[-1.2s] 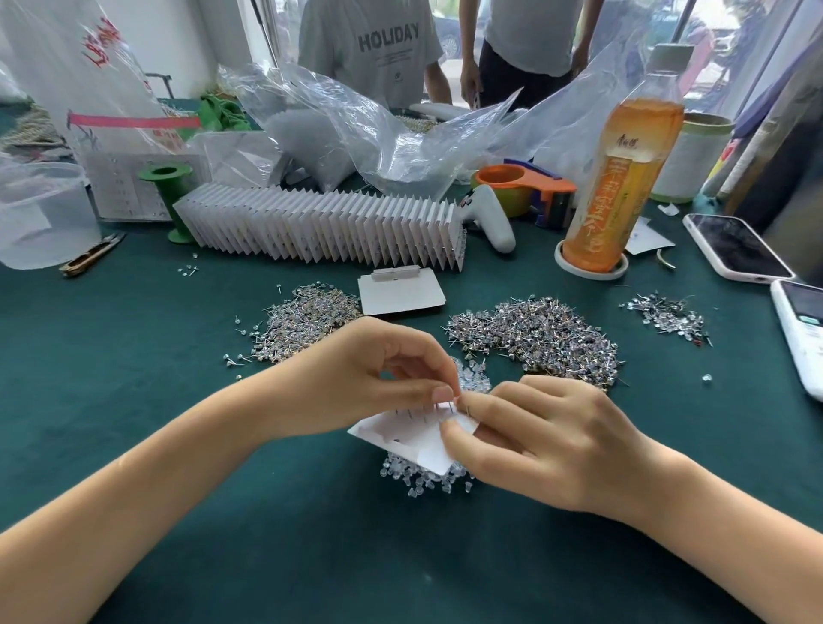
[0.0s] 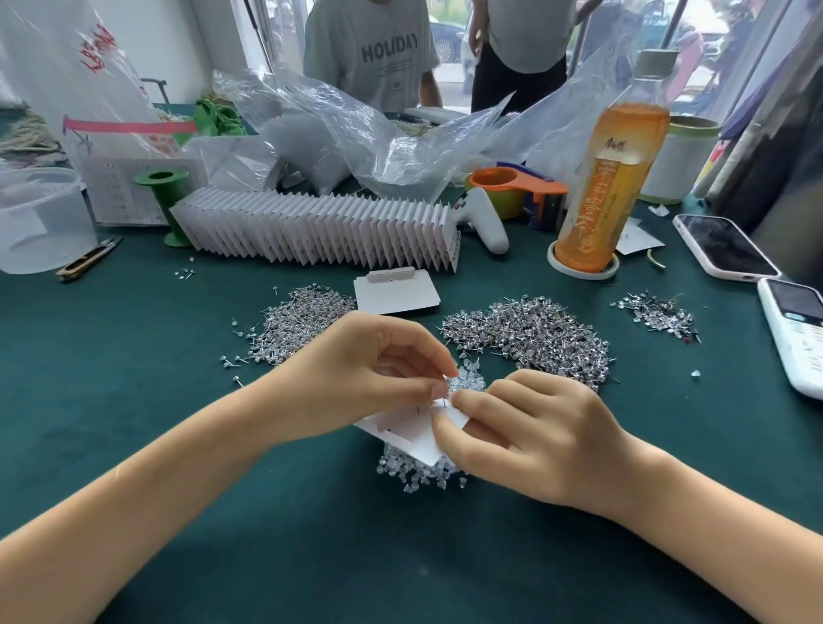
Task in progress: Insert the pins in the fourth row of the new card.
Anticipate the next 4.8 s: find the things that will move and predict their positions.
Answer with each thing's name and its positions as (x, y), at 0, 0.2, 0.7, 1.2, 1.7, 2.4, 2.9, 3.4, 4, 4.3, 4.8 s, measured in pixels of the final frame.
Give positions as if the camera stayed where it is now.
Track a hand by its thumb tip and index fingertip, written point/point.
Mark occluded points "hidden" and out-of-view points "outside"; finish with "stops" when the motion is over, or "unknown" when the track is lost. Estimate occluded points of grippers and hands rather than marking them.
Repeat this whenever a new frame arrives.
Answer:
white earring display card: (414, 430) (416, 430) (413, 432) (406, 402) (467, 316) (430, 348) (408, 423) (405, 431) stops
left hand: (444, 397)/(455, 379) (445, 397)/(454, 381) (449, 404)/(458, 388) (427, 316)/(433, 314) (406, 360)/(412, 355) (396, 355)/(397, 348) (455, 394)/(465, 375) (462, 408)/(473, 389) (456, 407)/(479, 389) (451, 398)/(476, 382) (456, 401)/(473, 385)
right hand: (461, 402)/(442, 410) (463, 402)/(441, 408) (464, 401)/(439, 412) (464, 384)/(450, 393) (506, 332)/(512, 318) (480, 362)/(484, 346) (461, 398)/(439, 404) stops

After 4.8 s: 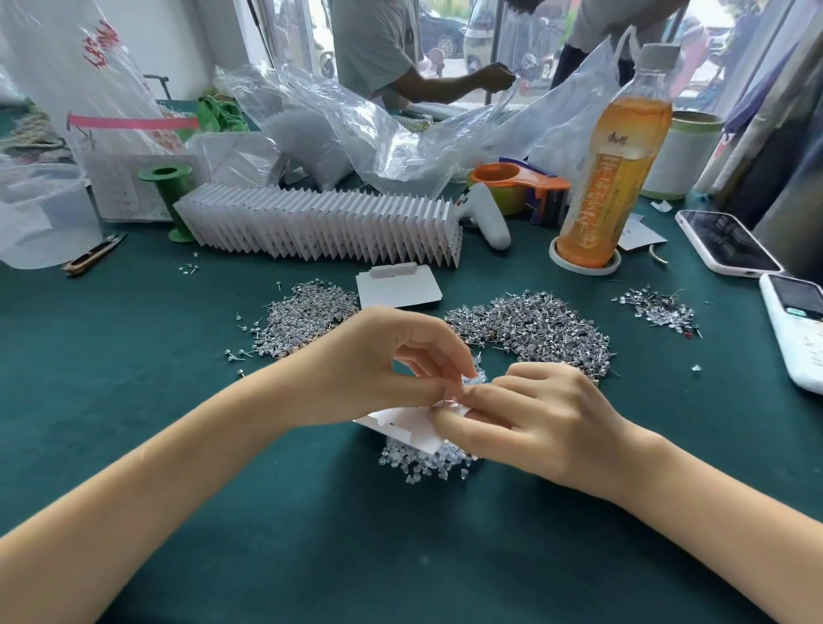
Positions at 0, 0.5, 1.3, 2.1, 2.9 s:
white earring display card: (411, 425) (411, 432) (404, 408) (465, 257) (463, 234)
left hand: (458, 394)/(475, 378) (454, 402)/(475, 389) (456, 384)/(471, 370) (434, 252)/(431, 271) (453, 222)/(441, 239)
right hand: (461, 390)/(444, 402) (459, 394)/(442, 405) (457, 379)/(440, 386) (486, 246)/(479, 236) (473, 224)/(461, 206)

